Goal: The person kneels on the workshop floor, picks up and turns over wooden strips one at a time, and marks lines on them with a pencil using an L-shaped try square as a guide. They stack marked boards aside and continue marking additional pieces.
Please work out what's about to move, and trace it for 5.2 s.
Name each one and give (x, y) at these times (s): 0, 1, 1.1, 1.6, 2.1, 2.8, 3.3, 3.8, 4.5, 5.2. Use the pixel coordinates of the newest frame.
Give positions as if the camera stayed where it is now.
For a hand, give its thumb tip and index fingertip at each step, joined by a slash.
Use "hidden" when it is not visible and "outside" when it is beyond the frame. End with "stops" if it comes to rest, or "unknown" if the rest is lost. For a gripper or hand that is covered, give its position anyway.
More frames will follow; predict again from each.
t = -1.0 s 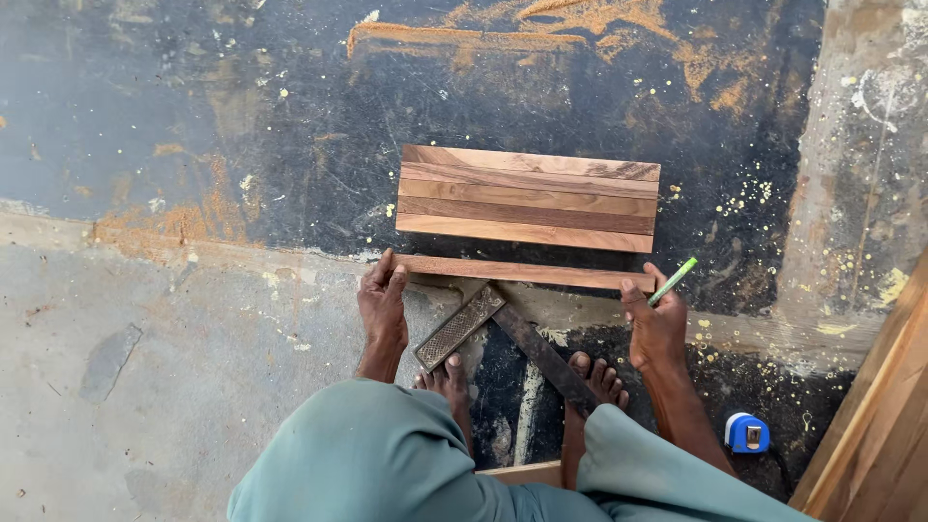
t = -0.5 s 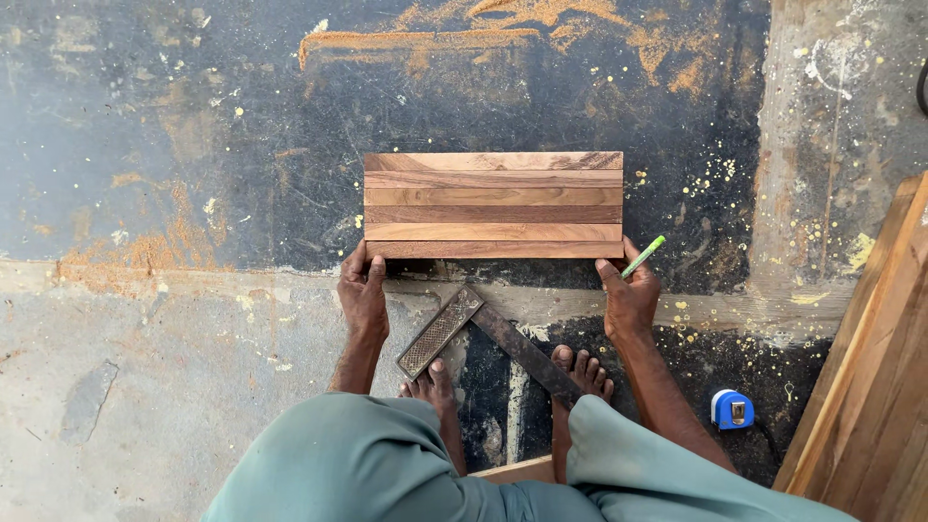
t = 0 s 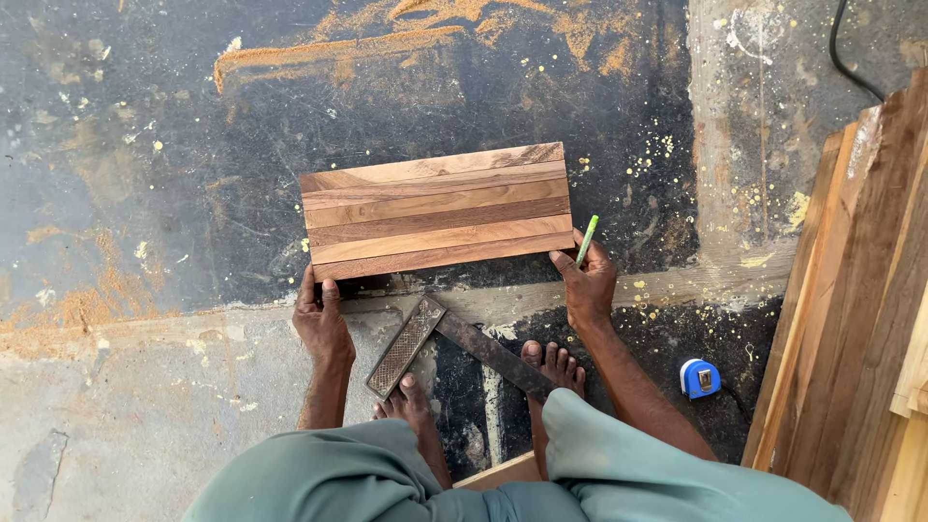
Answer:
metal L-shaped try square: (465, 336) (465, 336) (465, 336) (465, 332) (497, 205) (516, 194) (524, 194) (525, 192) stops
green pencil: (587, 241) (604, 228) (575, 260) (528, 344) (548, 297) (556, 270) (566, 270) (567, 268) (566, 267) (592, 199)
left hand: (332, 277)/(313, 260) (328, 259)/(310, 242) (303, 266)/(286, 251) (424, 355)/(438, 342) (469, 321)/(495, 288) (481, 310)/(518, 258) (492, 310)/(528, 258) (493, 308)/(526, 258) (492, 308)/(525, 258) (492, 306)/(532, 254)
right hand: (552, 254)/(568, 229) (573, 243)/(592, 221) (548, 276)/(561, 273) (537, 334)/(522, 317) (524, 307)/(516, 293) (532, 279)/(531, 267) (543, 279)/(545, 265) (545, 279)/(545, 266) (545, 278)/(546, 264) (582, 201)/(584, 186)

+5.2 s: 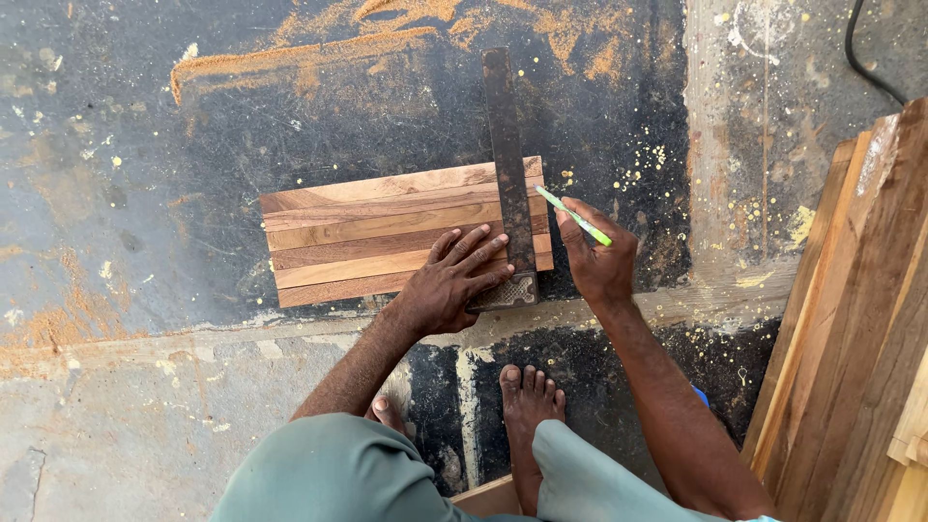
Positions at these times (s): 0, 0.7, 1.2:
green pencil: (574, 216) (574, 285) (553, 145)
right hand: (562, 219)/(566, 201) (561, 288)/(560, 280) (544, 153)/(545, 155)

